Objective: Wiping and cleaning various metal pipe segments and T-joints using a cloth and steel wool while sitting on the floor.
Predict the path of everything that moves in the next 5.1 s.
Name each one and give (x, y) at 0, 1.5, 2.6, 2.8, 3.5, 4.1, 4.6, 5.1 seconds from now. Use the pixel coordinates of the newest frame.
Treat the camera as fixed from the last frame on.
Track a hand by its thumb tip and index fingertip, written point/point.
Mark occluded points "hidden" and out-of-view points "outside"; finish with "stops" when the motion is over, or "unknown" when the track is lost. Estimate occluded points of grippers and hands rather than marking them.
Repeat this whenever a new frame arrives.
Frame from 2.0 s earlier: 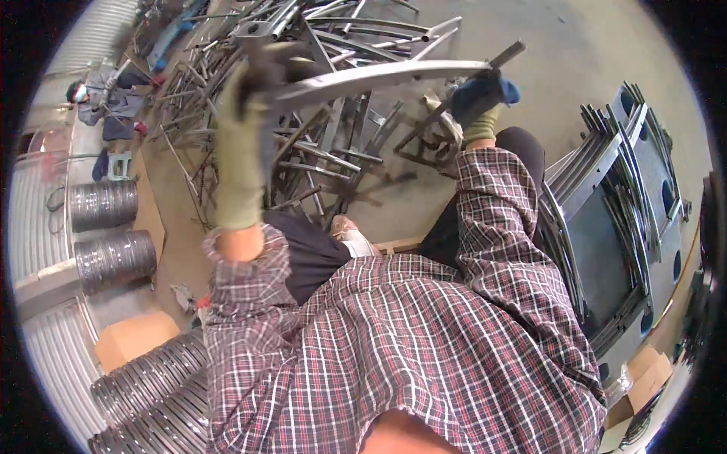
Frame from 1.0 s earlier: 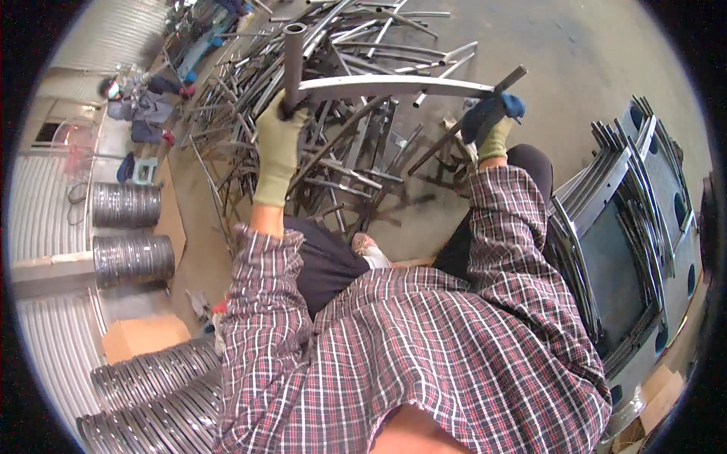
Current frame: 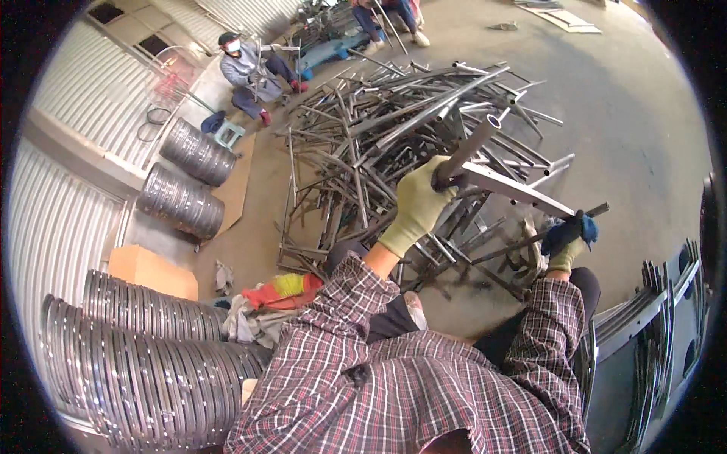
metal tube frame with curved crossbar: (517, 191) (520, 187) (534, 190) (545, 200) (525, 162) (454, 118) (452, 108) (479, 132)
blue cloth: (569, 233) (560, 226) (570, 232) (580, 242) (583, 221) (616, 84) (584, 35) (612, 66)
left hand: (455, 185)/(446, 161) (487, 182)/(473, 159) (478, 186)/(467, 154) (481, 195)/(473, 168) (447, 162)/(436, 145) (356, 183)/(365, 171) (367, 193)/(386, 182) (390, 198)/(408, 183)
right hand: (571, 212)/(567, 218) (590, 215)/(580, 224) (570, 214)/(569, 223) (575, 220)/(568, 222) (597, 198)/(585, 202) (600, 70)/(592, 64) (573, 41)/(561, 33) (588, 56)/(578, 44)

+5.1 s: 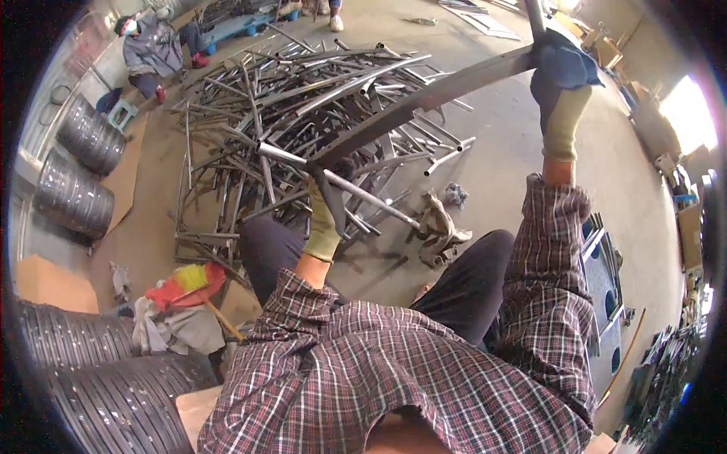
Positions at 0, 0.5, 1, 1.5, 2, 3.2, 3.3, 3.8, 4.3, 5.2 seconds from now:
metal tube frame with curved crossbar: (420, 100) (448, 119) (514, 182) (520, 190) (479, 133) (464, 104) (475, 88) (462, 125) (415, 149) (518, 137)
blue cloth: (565, 66) (573, 122) (548, 216) (546, 217) (592, 149) (595, 126) (585, 141) (496, 198) (518, 186) (530, 175)
small wooden stool: hidden hidden (353, 310) (353, 310) (353, 310) (353, 310) (353, 310) (353, 310) (353, 310) (367, 364)
left hand: (312, 164)/(328, 150) (331, 157)/(342, 149) (460, 178)/(458, 166) (464, 195)/(465, 186) (346, 154)/(363, 150) (332, 134)/(352, 130) (351, 93)/(366, 96) (410, 81)/(407, 75) (353, 141)/(345, 121) (376, 386)/(373, 389)
right hand: (543, 54)/(538, 42) (560, 109)/(562, 101) (560, 199)/(552, 200) (561, 203)/(551, 207) (584, 126)/(586, 120) (589, 96)/(593, 96) (590, 119)/(581, 119) (515, 176)/(502, 174) (507, 174)/(503, 184) (513, 172)/(517, 154)

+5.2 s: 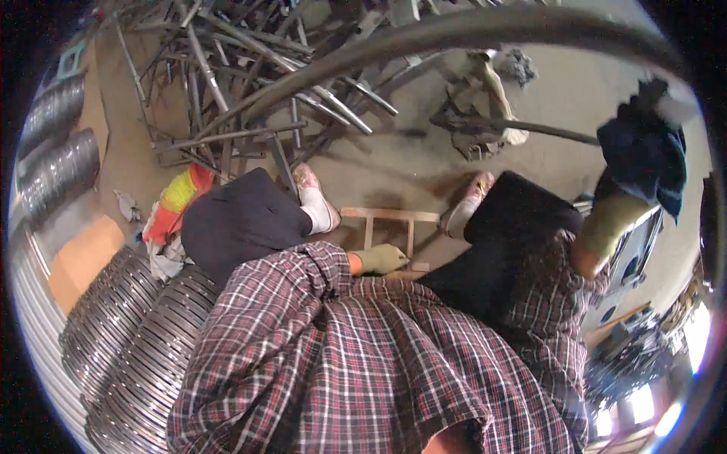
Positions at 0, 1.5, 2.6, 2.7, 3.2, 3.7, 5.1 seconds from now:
metal tube frame with curved crossbar: (647, 96) (478, 50) (369, 2) (365, 8) outside outside (558, 86)
blue cloth: (643, 153) (535, 145) (473, 57) (451, 63) (574, 71) hidden (452, 112)
small wooden stool: (390, 236) hidden (424, 257) stops
left hand: (401, 265)/(397, 264) (230, 152)/(209, 124) (252, 24)/(242, 10) (259, 33)/(253, 14) (164, 142)/(194, 96) (270, 93)/(283, 61) (357, 129)/(343, 12)
right hand: (627, 135)/(635, 108) (485, 61)/(477, 31) (496, 36)/(497, 39) (488, 45)/(485, 49) (536, 14)/(539, 11) unknown

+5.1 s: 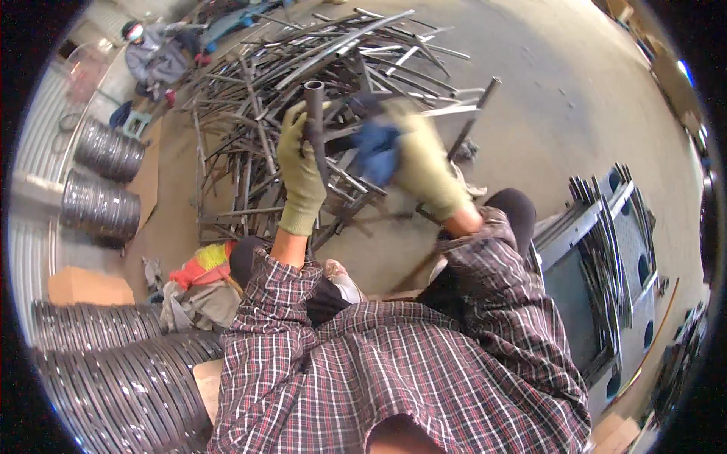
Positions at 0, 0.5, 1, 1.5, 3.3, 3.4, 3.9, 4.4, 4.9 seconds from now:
metal tube frame with curved crossbar: (423, 115) (397, 130) (416, 153) (421, 189) (429, 142) (429, 146) (392, 148) (412, 144) (412, 142)
blue cloth: (376, 152) (493, 146) (482, 216) (482, 216) hidden hidden hidden hidden hidden
steel wool ball: (467, 150) (467, 150) (467, 150) (482, 171) (364, 168) (355, 163) (439, 142) (464, 143) (420, 147)
left hand: (314, 137)/(322, 109) (305, 120)/(294, 98) (229, 136)/(245, 139) (218, 133)/(206, 119) (351, 149)/(349, 116) (335, 123)/(353, 99) (318, 104)/(320, 90) (322, 93)/(323, 81) (344, 80)/(352, 77)
right hand: (392, 143)/(383, 123) (501, 149)/(503, 134) (495, 183)/(499, 180) (484, 191)/(489, 181) (378, 174)/(357, 133) (364, 163)/(343, 137) (426, 155)/(416, 126) (447, 152)/(437, 129) (415, 145)/(412, 123)

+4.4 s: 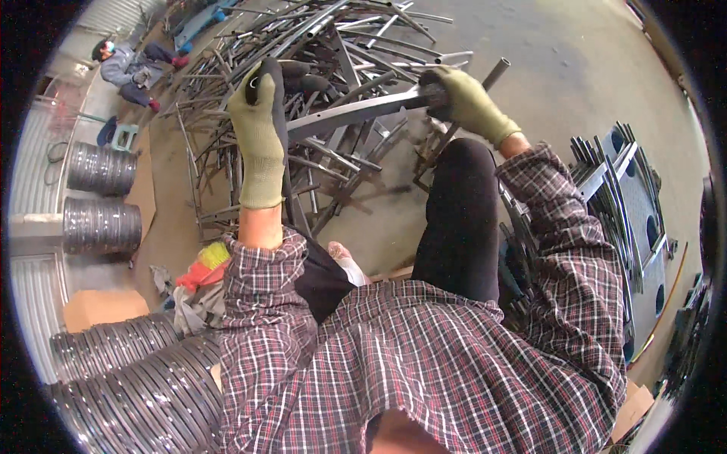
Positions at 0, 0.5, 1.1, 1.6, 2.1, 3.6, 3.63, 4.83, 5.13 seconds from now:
metal tube frame with curved crossbar: (375, 107) (374, 104) (409, 98) (429, 105) (402, 113) (391, 113) (392, 113) (348, 124) (378, 116)
steel wool ball: (433, 96) (386, 108) (318, 132) (344, 128) (447, 104) (437, 97) (416, 105) (392, 112) (292, 152)
left hand: (267, 76)/(268, 63) (286, 56)/(296, 51) (293, 51)/(309, 51) (272, 63)/(298, 77) (262, 83)/(299, 106) (264, 90)/(291, 99) (269, 86)/(295, 96) (251, 109)/(277, 100) (252, 105)/(288, 108)
right hand: (417, 110)/(403, 88) (382, 109)/(374, 86) (342, 124)/(319, 94) (369, 124)/(347, 94) (447, 104)/(437, 86) (429, 105)/(424, 97) (414, 108)/(410, 102) (378, 124)/(367, 90) (313, 142)/(287, 125)

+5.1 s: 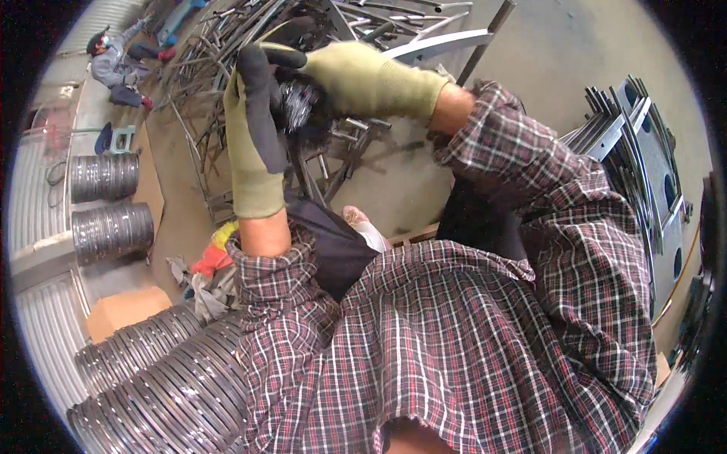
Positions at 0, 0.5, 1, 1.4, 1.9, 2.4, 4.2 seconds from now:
metal tube frame with curved crossbar: (403, 53) (410, 60) (346, 78) (392, 63) (391, 34) stops
steel wool ball: (302, 107) (306, 95) (364, 81) (406, 70) (459, 32) (530, 29) (301, 78)
left hand: (247, 52)/(293, 54) (284, 45)/(298, 48) (259, 57)/(281, 70) (219, 79)/(259, 102) (215, 35)/(249, 57) (214, 42)/(244, 67) (257, 21)/(283, 31)
right hand: (326, 92)/(293, 76) (321, 86)/(309, 73) (372, 83)/(345, 44) (424, 57)/(411, 45) (446, 37)/(468, 17) (543, 45)/(530, 26) (285, 77)/(281, 74)

